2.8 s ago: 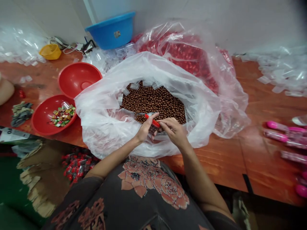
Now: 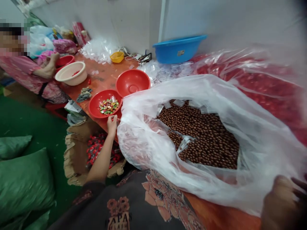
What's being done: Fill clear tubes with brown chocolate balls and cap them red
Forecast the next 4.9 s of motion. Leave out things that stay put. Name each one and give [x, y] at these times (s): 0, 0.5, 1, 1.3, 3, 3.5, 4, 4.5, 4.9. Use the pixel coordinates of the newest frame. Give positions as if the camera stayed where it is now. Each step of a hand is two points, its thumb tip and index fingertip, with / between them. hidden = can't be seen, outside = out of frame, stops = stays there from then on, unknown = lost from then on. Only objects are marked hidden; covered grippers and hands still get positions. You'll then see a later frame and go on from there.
clear plastic tube: hidden hidden [175, 115] [185, 138] [193, 126] [189, 129] [189, 134] [195, 143] [192, 144]
red cap with loop tab: hidden hidden hidden hidden hidden hidden hidden [232, 151] [209, 140]
clear plastic tube: hidden hidden hidden [194, 142] [219, 132] stops
left hand: [118, 115]/[118, 116] [158, 111]/[162, 109] [180, 114]/[180, 106] [195, 140]/[187, 132] [196, 131]/[191, 126] [192, 134]/[187, 127] [193, 142]/[191, 132] [195, 149]/[196, 143] [191, 150]/[192, 142]

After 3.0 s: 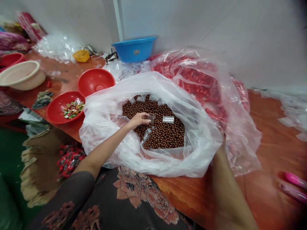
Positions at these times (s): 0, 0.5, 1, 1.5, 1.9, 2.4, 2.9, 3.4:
clear plastic tube: [151, 118] [145, 121] [143, 126] [147, 133] [147, 134] [148, 133] [148, 135] [145, 142]
red cap with loop tab: hidden hidden hidden [172, 133] [157, 128] [157, 128] [151, 132] [147, 136]
left hand: [152, 122]/[150, 118] [146, 125]/[144, 120] [144, 132]/[146, 124] [146, 138]/[150, 133] [145, 139]/[148, 132] [146, 138]/[149, 133] [148, 139]/[150, 133] [146, 129]/[151, 131]

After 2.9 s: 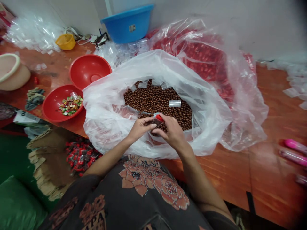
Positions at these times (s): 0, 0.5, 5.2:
clear plastic tube: [156, 122] [155, 129] hidden
clear plastic tube: [175, 103] [175, 103] [155, 104]
left hand: [157, 126]/[158, 119] [154, 115]/[159, 117] [156, 108]/[157, 105]
right hand: [156, 127]/[158, 114] [150, 133]/[153, 118] [240, 117]/[245, 113]

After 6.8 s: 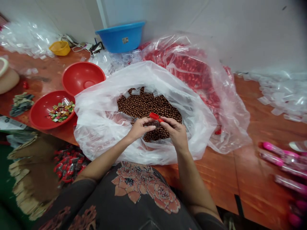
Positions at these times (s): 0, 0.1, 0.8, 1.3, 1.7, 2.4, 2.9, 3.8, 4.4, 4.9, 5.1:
clear plastic tube: [151, 123] [151, 124] [152, 126] [153, 136] [146, 134] [151, 136] [149, 135] [141, 142] [142, 139] [137, 139] [131, 136]
red cap with loop tab: [156, 118] [159, 118] [158, 122] [153, 129] [148, 127] [151, 131] [153, 129] [142, 136] [142, 133] [138, 135] [133, 131]
left hand: [156, 128]/[157, 120] [154, 127]/[156, 120] [155, 130]/[155, 122] [152, 121]/[160, 125] [145, 119]/[154, 121] [150, 121]/[160, 128] [146, 119]/[157, 122] [142, 127]/[144, 139] [146, 139]/[144, 124] [144, 143]/[139, 126] [136, 140]/[133, 127]
right hand: [162, 123]/[161, 117] [164, 123]/[164, 115] [157, 135]/[159, 121] [149, 141]/[152, 128] [167, 120]/[165, 119] [153, 133]/[149, 129] [155, 134]/[160, 125] [136, 149]/[140, 130] [139, 144]/[140, 130] [135, 147]/[139, 131] [133, 147]/[138, 126]

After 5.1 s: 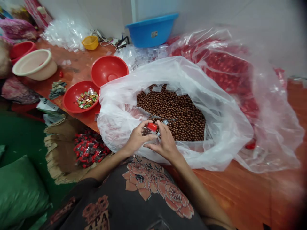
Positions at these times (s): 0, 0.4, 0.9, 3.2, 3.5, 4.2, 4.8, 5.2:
clear plastic tube: [149, 131] [137, 126] [150, 135] hidden hidden hidden hidden hidden
red cap with loop tab: [152, 127] [140, 121] [152, 129] hidden hidden hidden hidden hidden
clear plastic tube: hidden hidden hidden [158, 106] [165, 105] [166, 105] [171, 115] [173, 125]
red cap with loop tab: hidden hidden hidden hidden [262, 138] [220, 141] [196, 126] [194, 124]
left hand: [154, 136]/[151, 122] [142, 128]/[139, 117] [155, 137]/[151, 120] [159, 109]/[160, 107] [168, 108]/[168, 106] [166, 109]/[166, 105] [172, 120]/[170, 114] [175, 130]/[177, 121]
right hand: [149, 142]/[158, 122] [151, 141]/[156, 119] [148, 138]/[150, 129] unknown

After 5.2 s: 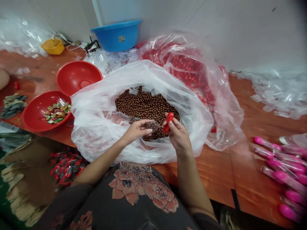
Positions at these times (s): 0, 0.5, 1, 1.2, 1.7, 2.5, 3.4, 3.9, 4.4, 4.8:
clear plastic tube: [152, 126] [152, 129] [153, 130] [152, 131] [150, 138] [149, 137] hidden hidden hidden hidden
red cap with loop tab: [168, 122] [161, 125] [160, 127] [159, 128] [151, 131] [150, 129] hidden hidden hidden hidden
clear plastic tube: hidden hidden hidden hidden hidden hidden hidden hidden [131, 96] [145, 108]
left hand: [153, 131]/[154, 121] [153, 134]/[155, 125] [154, 136]/[156, 126] [154, 136]/[155, 127] [150, 124]/[156, 129] [148, 120]/[152, 136] [64, 127]/[68, 131] [104, 100]/[107, 98] [133, 102]/[134, 97] [147, 110]/[147, 108]
right hand: [169, 122]/[166, 116] [164, 130]/[163, 121] [164, 132]/[161, 125] [158, 136]/[158, 126] [147, 141]/[150, 128] [143, 146]/[150, 125] [211, 110]/[208, 113] unknown

